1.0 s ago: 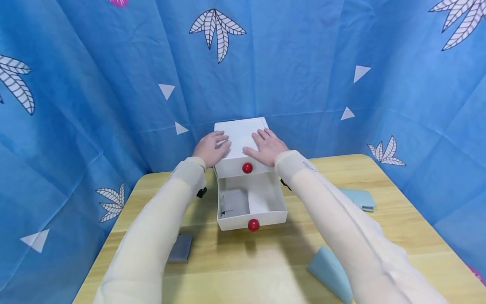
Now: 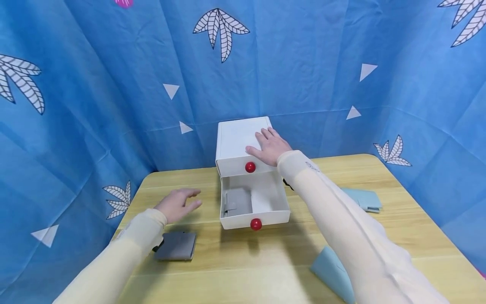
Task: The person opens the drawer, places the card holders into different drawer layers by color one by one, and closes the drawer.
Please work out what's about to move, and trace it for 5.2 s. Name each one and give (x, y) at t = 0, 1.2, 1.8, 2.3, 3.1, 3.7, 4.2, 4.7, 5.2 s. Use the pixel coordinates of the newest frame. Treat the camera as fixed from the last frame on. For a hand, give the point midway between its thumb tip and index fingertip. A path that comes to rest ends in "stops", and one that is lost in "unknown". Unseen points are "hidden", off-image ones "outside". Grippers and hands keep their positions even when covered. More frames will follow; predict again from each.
gray card holder: (176, 247) (183, 245) (188, 239) (190, 237) (190, 240) (193, 239) (194, 239) (197, 240) (198, 240)
left hand: (197, 196) (185, 246) (191, 241) (193, 239) (191, 230) (192, 230) (191, 229) (193, 234) (194, 236)

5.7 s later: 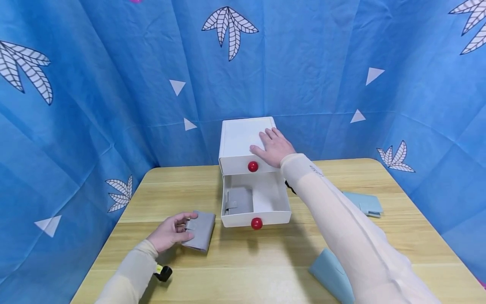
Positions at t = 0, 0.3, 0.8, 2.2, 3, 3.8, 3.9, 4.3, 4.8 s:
gray card holder: (199, 231) (196, 221) (192, 207) (229, 193) (249, 193) (265, 193) (268, 194) (273, 197) (277, 197)
left hand: (191, 226) (187, 218) (182, 205) (222, 189) (243, 188) (261, 192) (263, 193) (272, 196) (274, 198)

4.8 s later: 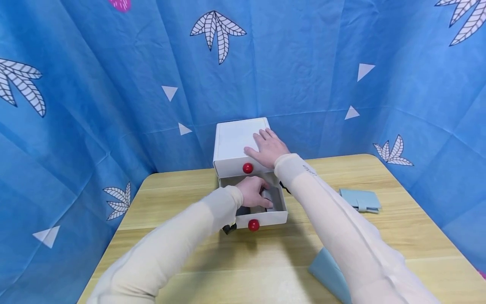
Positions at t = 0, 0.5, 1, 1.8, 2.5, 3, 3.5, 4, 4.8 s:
white drawer with red knob: (254, 215) (254, 215) (254, 215) (254, 215) (254, 215) (254, 215) (254, 215) (247, 205) (248, 204)
left hand: (268, 199) (264, 201) (262, 203) (261, 199) (260, 216) (262, 242) (260, 244) (256, 232) (255, 230)

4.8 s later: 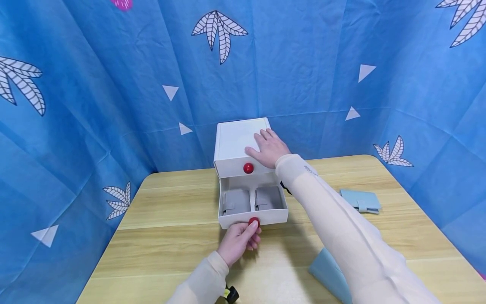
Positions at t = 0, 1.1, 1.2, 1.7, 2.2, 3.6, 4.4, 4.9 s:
white drawer with red knob: (253, 204) (250, 194) (251, 192) (249, 186) (249, 181) stops
white drawer with red knob: hidden hidden hidden hidden (263, 194) (263, 194) (252, 194) (251, 194)
left hand: (256, 230) (256, 211) (255, 208) (253, 196) (252, 190) (252, 187) (251, 200) (248, 203)

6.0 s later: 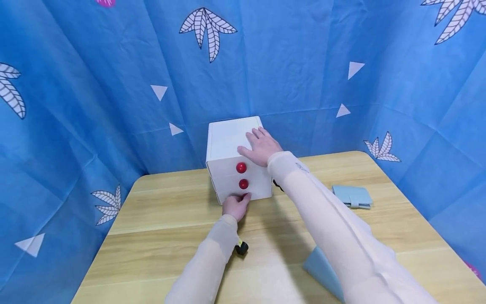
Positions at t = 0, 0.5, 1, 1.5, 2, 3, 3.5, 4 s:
white drawer with red knob: (245, 193) (245, 193) (245, 193) (246, 196) (246, 198) (247, 202) (248, 204) (249, 207)
left hand: (245, 200) (246, 200) (246, 199) (246, 204) (245, 211) (246, 222) (247, 224) (248, 231)

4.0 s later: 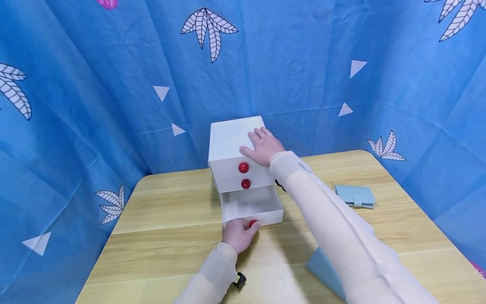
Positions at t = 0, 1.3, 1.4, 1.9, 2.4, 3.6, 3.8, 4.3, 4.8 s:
left hand: (250, 232) (252, 238) (251, 239) (253, 236) (249, 238) (245, 224) (244, 227) (234, 218) (229, 216)

